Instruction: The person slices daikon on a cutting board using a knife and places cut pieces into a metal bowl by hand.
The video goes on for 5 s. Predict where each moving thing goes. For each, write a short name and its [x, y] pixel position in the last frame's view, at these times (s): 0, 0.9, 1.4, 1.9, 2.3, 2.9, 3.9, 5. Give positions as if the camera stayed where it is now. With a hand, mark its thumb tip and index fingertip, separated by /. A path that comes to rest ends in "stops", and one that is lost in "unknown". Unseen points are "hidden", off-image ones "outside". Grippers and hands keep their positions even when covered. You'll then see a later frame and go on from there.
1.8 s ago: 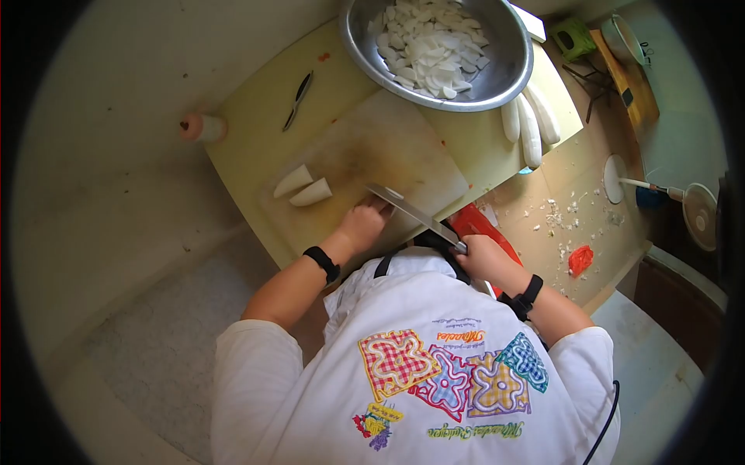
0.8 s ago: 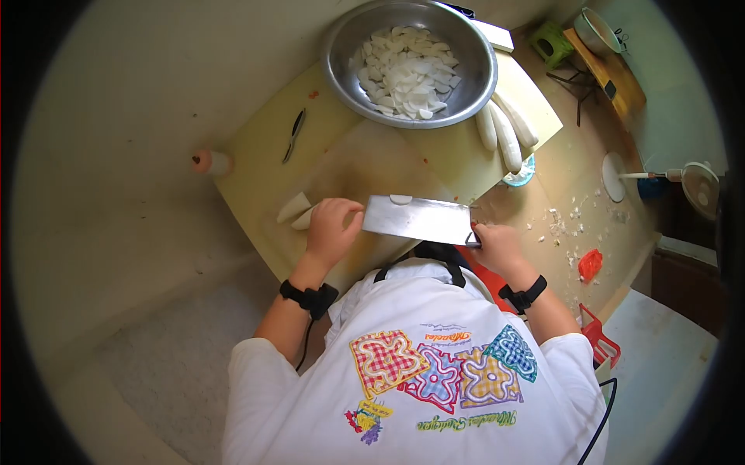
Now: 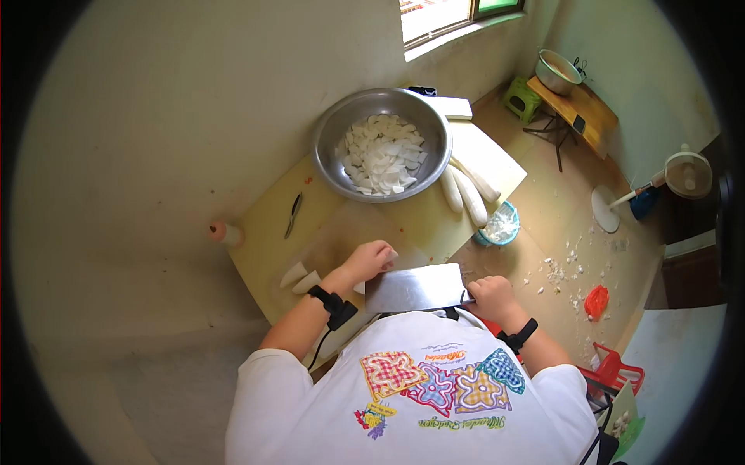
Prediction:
steel cleaver: [418, 288] [410, 274] [392, 286] [385, 288] [385, 288] [386, 287] [384, 287] [375, 274]
left hand: [390, 249]/[392, 252] [352, 289]/[348, 284] [359, 292]/[359, 282] [359, 295]/[357, 287] [361, 295]/[358, 288] [360, 294]/[361, 282] [359, 292]/[363, 282] [348, 288]/[349, 281]
right hand: [468, 301]/[475, 296] [446, 300]/[457, 300] [424, 306]/[436, 309] [419, 308]/[434, 310] [419, 309]/[434, 311] [419, 309]/[433, 313] [420, 307]/[433, 308] [408, 291]/[420, 288]

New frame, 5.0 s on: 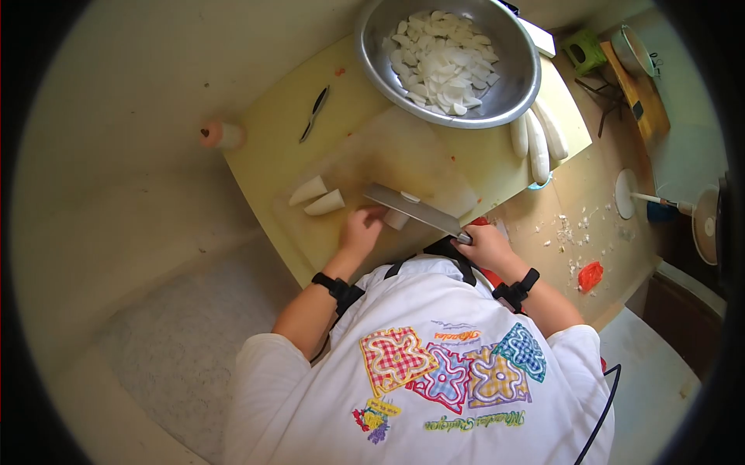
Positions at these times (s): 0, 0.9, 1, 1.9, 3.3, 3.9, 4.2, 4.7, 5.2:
steel cleaver: [417, 210] [479, 236] [485, 237] [495, 235] [431, 234] [428, 231] [427, 230] [421, 224] [418, 222]
thin daikon slice: [410, 196] [461, 212] [468, 213] hidden hidden hidden hidden hidden hidden
left hand: [379, 221]/[381, 211] [448, 224]/[443, 218] [454, 221]/[448, 216] [464, 95]/[462, 90] [395, 234]/[399, 219] stops
right hand: [455, 244]/[466, 241] [513, 264]/[525, 261] [517, 264]/[529, 261] [534, 263]/[543, 260] [465, 270]/[479, 271] [463, 269]/[478, 273] [465, 268]/[477, 271] [459, 259]/[468, 262] [453, 255]/[464, 258]

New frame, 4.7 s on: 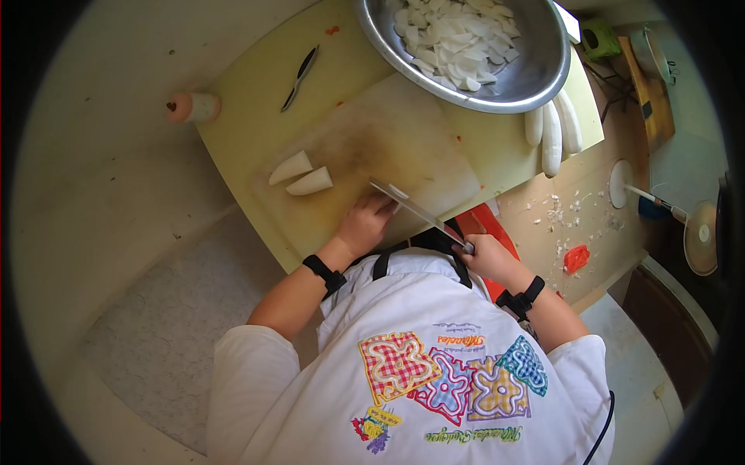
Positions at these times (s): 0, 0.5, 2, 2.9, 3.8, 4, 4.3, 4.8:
steel cleaver: [419, 212] [415, 208] [486, 246] [471, 227] [420, 220] [416, 219] stops
thin daikon slice: [398, 191] [398, 191] [467, 216] hidden hidden hidden hidden hidden
left hand: [387, 218]/[398, 203] [390, 218]/[397, 206] [462, 221]/[461, 214] [371, 188]/[369, 183] [387, 220]/[397, 206] stops
right hand: [458, 254]/[468, 256] [452, 248]/[462, 251] [517, 276]/[529, 275] [504, 273]/[509, 270] [461, 265]/[471, 267] [458, 264]/[468, 265] [459, 263]/[470, 263] [460, 256]/[471, 259]

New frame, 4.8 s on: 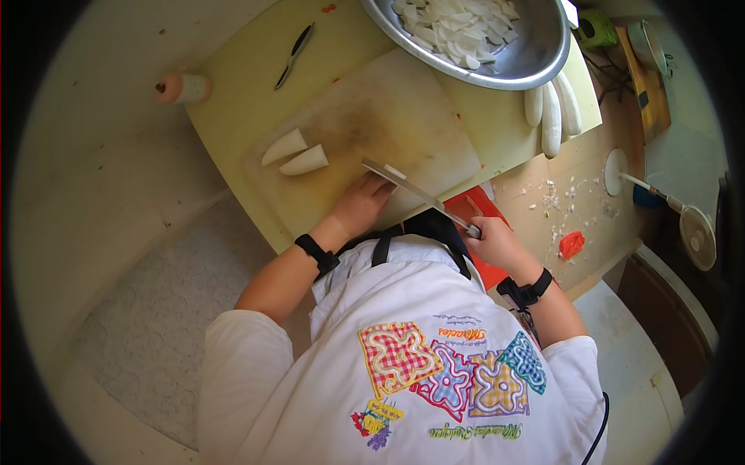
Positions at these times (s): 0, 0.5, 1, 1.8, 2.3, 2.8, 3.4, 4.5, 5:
steel cleaver: [417, 192] [416, 192] [405, 184] [428, 179] [474, 211] [505, 217] [510, 223] [450, 189] [425, 200]
thin daikon slice: [395, 171] [395, 171] [395, 170] [423, 154] [468, 186] [499, 189] [531, 131] hidden hidden
left hand: [385, 199]/[396, 183] [383, 199]/[395, 183] [383, 199]/[394, 185] [361, 182]/[360, 172] [456, 191]/[456, 182] [488, 194]/[481, 187] [532, 119]/[522, 126] [376, 202]/[375, 196] [385, 198]/[392, 187]
right hand: [463, 235]/[473, 239] [461, 236]/[469, 239] [449, 224]/[456, 226] [479, 222]/[489, 215] [511, 247]/[523, 247] [532, 249]/[543, 250] [544, 251]/[554, 252] [493, 239]/[503, 238] [467, 241]/[482, 240]

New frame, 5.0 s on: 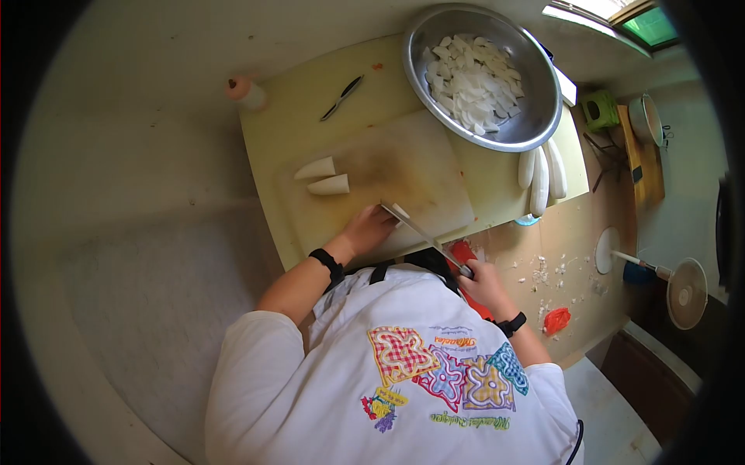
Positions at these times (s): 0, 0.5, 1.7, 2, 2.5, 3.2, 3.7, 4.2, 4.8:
steel cleaver: [424, 235] [421, 234] [417, 230] [418, 230] [412, 225] [415, 218] [435, 237] [460, 257] [481, 261]
short peeled daikon chunk: [396, 220] [394, 221] [393, 221] [395, 218] [395, 219] [399, 213] hidden hidden [417, 234]
thin daikon slice: hidden [402, 210] [402, 208] [402, 208] [403, 207] [406, 207] [421, 213] [449, 231] [509, 133]
left hand: [391, 228]/[399, 220] [389, 229]/[398, 222] [391, 229]/[399, 219] [392, 227]/[401, 218] [393, 227]/[401, 218] [391, 233]/[398, 222] [414, 219]/[419, 206] [440, 236]/[438, 229] [510, 141]/[503, 136]
right hand: [454, 274]/[468, 277] [451, 274]/[463, 276] [451, 270]/[461, 274] [452, 272]/[459, 276] [450, 265]/[454, 267] [448, 255]/[455, 256] [472, 271]/[485, 265] [495, 290]/[508, 288] [512, 294]/[524, 296]

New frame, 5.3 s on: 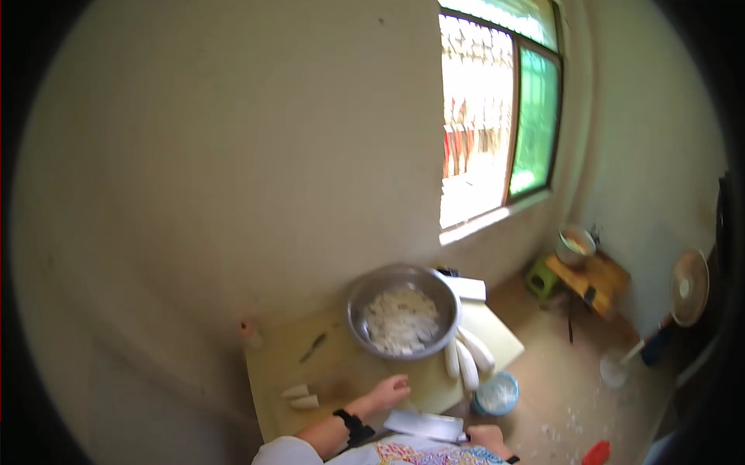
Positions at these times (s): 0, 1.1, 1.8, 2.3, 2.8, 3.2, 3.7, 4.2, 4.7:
steel cleaver: [425, 425] [434, 429] [371, 415] [368, 422] [364, 420] [365, 419] [363, 416] stops
left hand: [410, 389]/[407, 378] [363, 419]/[354, 407] [351, 425]/[349, 418] stops
right hand: [459, 442]/[470, 436] [430, 437]/[438, 435] [399, 438]/[414, 447] [397, 437]/[408, 448] [392, 434]/[404, 444] [392, 434]/[404, 445] [388, 430]/[404, 442] [390, 426]/[405, 439] [382, 424]/[396, 437]

